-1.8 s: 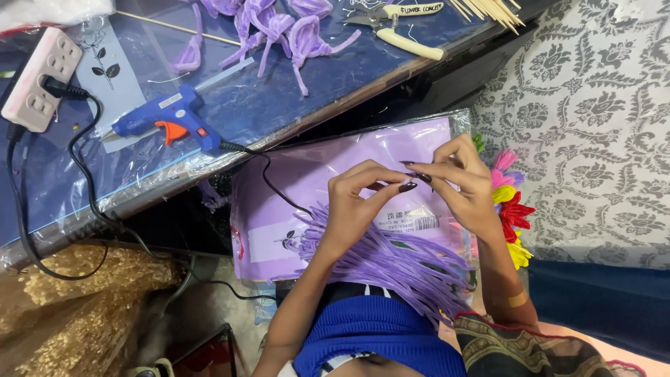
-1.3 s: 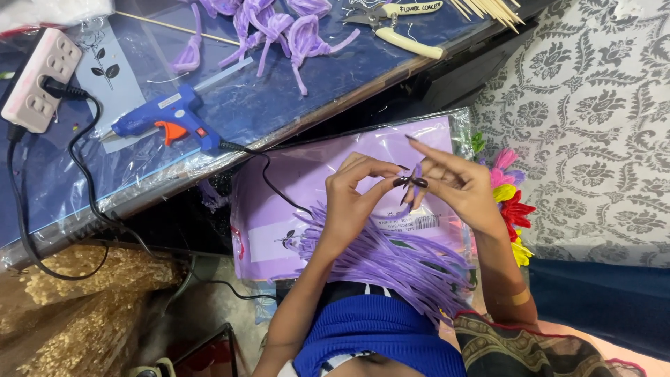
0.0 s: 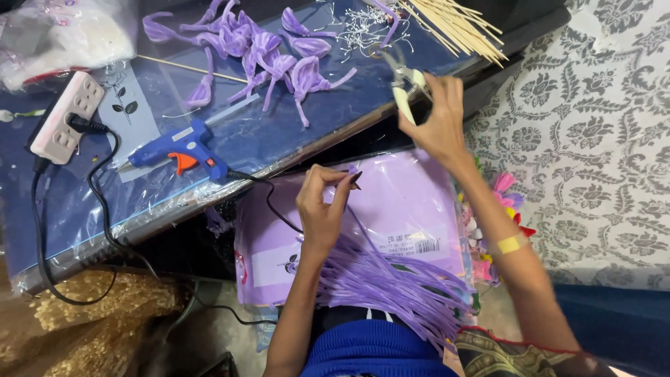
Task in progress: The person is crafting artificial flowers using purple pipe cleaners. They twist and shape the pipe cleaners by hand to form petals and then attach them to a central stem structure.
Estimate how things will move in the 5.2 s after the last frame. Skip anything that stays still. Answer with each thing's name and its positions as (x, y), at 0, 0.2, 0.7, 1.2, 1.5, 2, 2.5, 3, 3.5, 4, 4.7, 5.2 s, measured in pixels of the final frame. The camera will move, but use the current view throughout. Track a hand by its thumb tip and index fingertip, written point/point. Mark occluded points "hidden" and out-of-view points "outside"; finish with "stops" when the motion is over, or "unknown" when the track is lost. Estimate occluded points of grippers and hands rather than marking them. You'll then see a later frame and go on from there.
cream-handled pruning shears: (404, 84) (425, 114) (386, 194) (388, 200) (389, 200) (392, 197) (407, 194) (400, 178) (373, 50) (382, 57) stops
purple pipe cleaner: (353, 175) (350, 175) (357, 173) (355, 185) (356, 186) (363, 178) (359, 184) (352, 185) (346, 201) (363, 191) (374, 191) (377, 202)
left hand: (350, 175)/(348, 179) (349, 172)/(351, 171) (352, 177)/(352, 178) (355, 182)/(355, 183) (356, 183)/(357, 186) (357, 179)/(359, 182) (354, 183)/(360, 181) (350, 184)/(359, 175) (343, 181)/(343, 161) (353, 181)/(350, 162) (363, 193)/(362, 179) (365, 193)/(366, 187)
right hand: (400, 115)/(422, 75) (437, 130)/(419, 119) (384, 211)/(385, 174) (380, 206)/(389, 182) (380, 204)/(389, 185) (386, 202)/(396, 191) (401, 205)/(406, 174) (397, 190)/(406, 158) (369, 57)/(382, 19) (369, 197)/(360, 195) (384, 204)/(377, 200) (379, 202)/(375, 215)

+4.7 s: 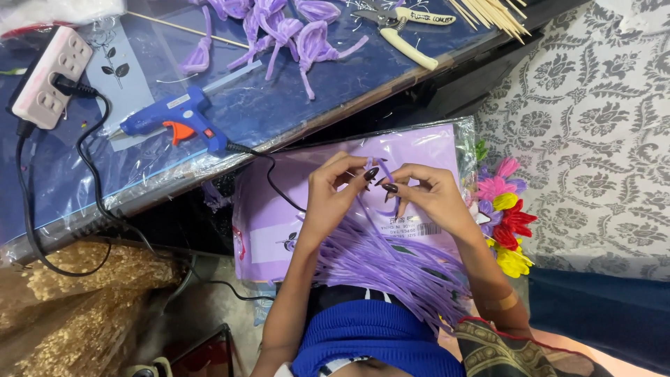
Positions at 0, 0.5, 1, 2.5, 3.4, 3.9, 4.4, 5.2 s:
purple pipe cleaner: (383, 173) (385, 185) (386, 188) (379, 205) (372, 206) (342, 172) (364, 167) (371, 177)
left hand: (371, 175)/(371, 160) (374, 175)/(375, 168) (392, 196)/(381, 177) (379, 182)/(377, 164) (378, 176)/(378, 170) (300, 146)/(305, 154) (309, 165)/(309, 167) (329, 185)/(334, 185)
right hand: (392, 187)/(385, 183) (388, 185)/(383, 198) (388, 185)/(382, 191) (384, 190)/(388, 173) (381, 188)/(387, 174) (378, 198)/(373, 199) (393, 180)/(408, 145) (388, 179)/(386, 173)

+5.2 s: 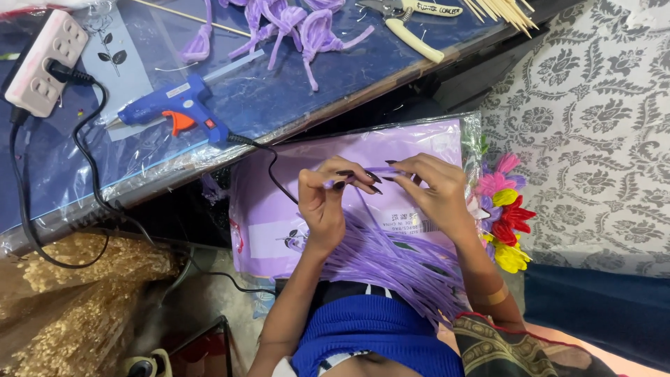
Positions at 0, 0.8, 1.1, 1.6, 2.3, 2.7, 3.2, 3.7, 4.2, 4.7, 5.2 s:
purple pipe cleaner: (375, 172) (378, 205) (374, 204) (388, 178) (380, 187) (327, 169) (351, 182) (331, 178) (344, 187) (344, 176) (292, 147)
purple pipe cleaner: hidden hidden hidden hidden hidden (377, 226) (377, 226) (377, 226) (363, 211) (391, 183) (379, 154)
left hand: (333, 180)/(338, 180) (362, 155)/(364, 157) (369, 156)/(368, 156) (386, 177)/(388, 173) (385, 174)/(383, 176) (323, 154)/(322, 163) (349, 167)/(349, 174) (329, 165)/(330, 169) (347, 173)/(355, 168) (366, 173)/(364, 150) (310, 132)/(305, 121)
right hand: (391, 174)/(390, 168) (386, 212)/(377, 217) (377, 221)/(373, 216) (384, 190)/(392, 203) (376, 207)/(379, 209) (359, 374)/(314, 332) outside (376, 331)/(356, 331) (360, 219)/(356, 200) (389, 190)/(386, 172) (432, 197)/(427, 171)

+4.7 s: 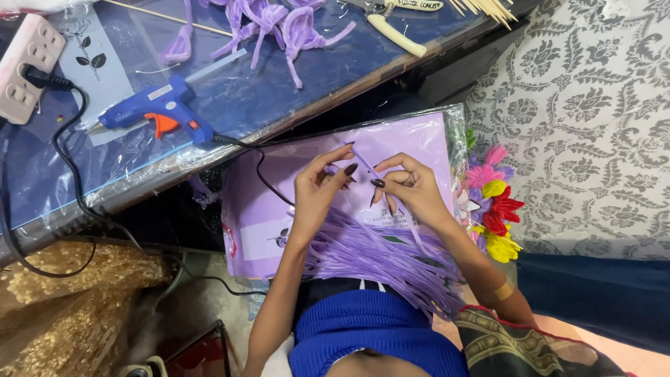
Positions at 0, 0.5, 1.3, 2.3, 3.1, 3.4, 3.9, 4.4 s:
purple pipe cleaner: (331, 173) (277, 146) hidden hidden (343, 173) hidden hidden hidden
purple pipe cleaner: (377, 178) (364, 149) (370, 214) (374, 220) (374, 164) (373, 173) (383, 168) (379, 167)
left hand: (353, 169)/(350, 146) (295, 129)/(289, 119) (375, 191)/(376, 183) (380, 193)/(381, 172) (318, 148)/(317, 155) (319, 160)/(319, 167) (347, 182)/(348, 189) (338, 165)/(341, 170)
right hand: (376, 185)/(373, 168) (419, 190)/(413, 164) (390, 193)/(383, 203) (386, 203)/(388, 218) (386, 200)/(378, 184) (410, 191)/(409, 186) (402, 178)/(402, 160) (412, 175)/(407, 175)

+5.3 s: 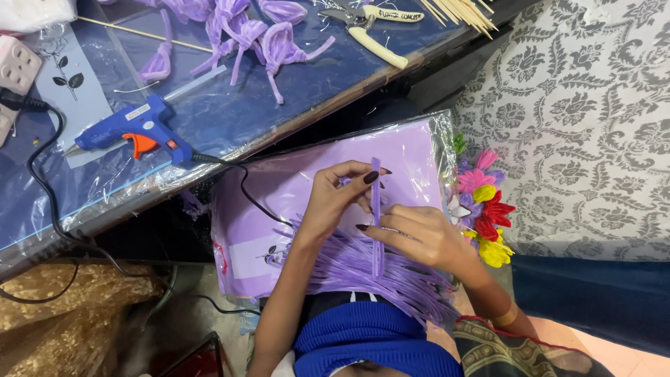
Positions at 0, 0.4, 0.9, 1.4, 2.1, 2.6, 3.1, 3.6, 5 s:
purple pipe cleaner: hidden hidden (354, 200) (355, 201) (354, 200) (357, 201) (357, 203) (363, 192) (318, 167)
purple pipe cleaner: (376, 215) (375, 221) (393, 195) (386, 198) (385, 210) (385, 208) (386, 207) (388, 183) (322, 170)
left hand: (375, 176)/(380, 169) (370, 180)/(372, 177) (380, 193)/(385, 186) (386, 194)/(388, 190) (385, 192)/(387, 194) (383, 190)/(390, 184) (384, 190)/(389, 185) (362, 172)/(367, 138) (338, 161)/(343, 163)
right hand: (388, 239)/(369, 233) (380, 244)/(370, 239) (386, 206)/(395, 226) (380, 216)/(385, 220) (385, 226)/(383, 221) (385, 225)/(382, 220) (385, 222)/(381, 222) (402, 201)/(398, 188) (369, 237)/(370, 232)

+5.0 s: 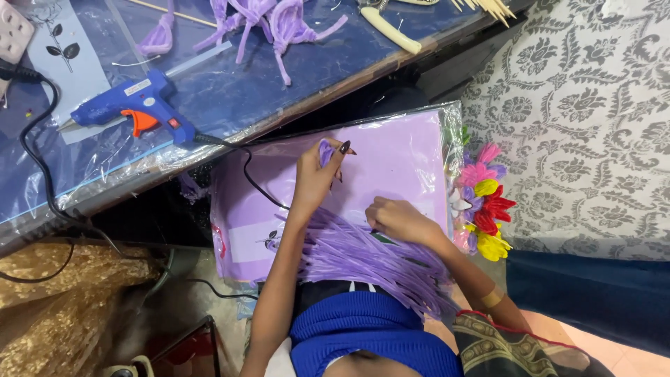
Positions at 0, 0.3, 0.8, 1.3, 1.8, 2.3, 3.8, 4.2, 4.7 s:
purple pipe cleaner: (325, 154) (320, 153) (351, 176) (309, 163) (329, 181) (336, 182) (317, 186) (315, 185) (340, 180)
purple pipe cleaner: (329, 157) (325, 159) (356, 183) (324, 178) (335, 184) (342, 186) (322, 186) (320, 186) (344, 182)
purple pipe cleaner: (368, 227) (374, 185) (388, 171) (413, 203) (402, 193) (390, 226) (381, 162) (375, 176) (390, 192)
purple pipe cleaner: hidden hidden (351, 132) (326, 141) (291, 152) stops
left hand: (346, 149)/(351, 151) (346, 147)/(348, 146) (380, 179)/(379, 177) (318, 137)/(323, 126) (368, 172)/(370, 154) (374, 182)/(378, 157) (343, 160)/(342, 171) (341, 164)/(342, 173) (372, 169)/(364, 171)
right hand: (371, 227)/(373, 222) (401, 188)/(396, 182) (408, 184)/(403, 173) (437, 235)/(423, 225) (405, 201)/(407, 214) (400, 217)/(410, 232) (394, 194)/(402, 162) (394, 186)/(392, 174) (387, 208)/(384, 195)

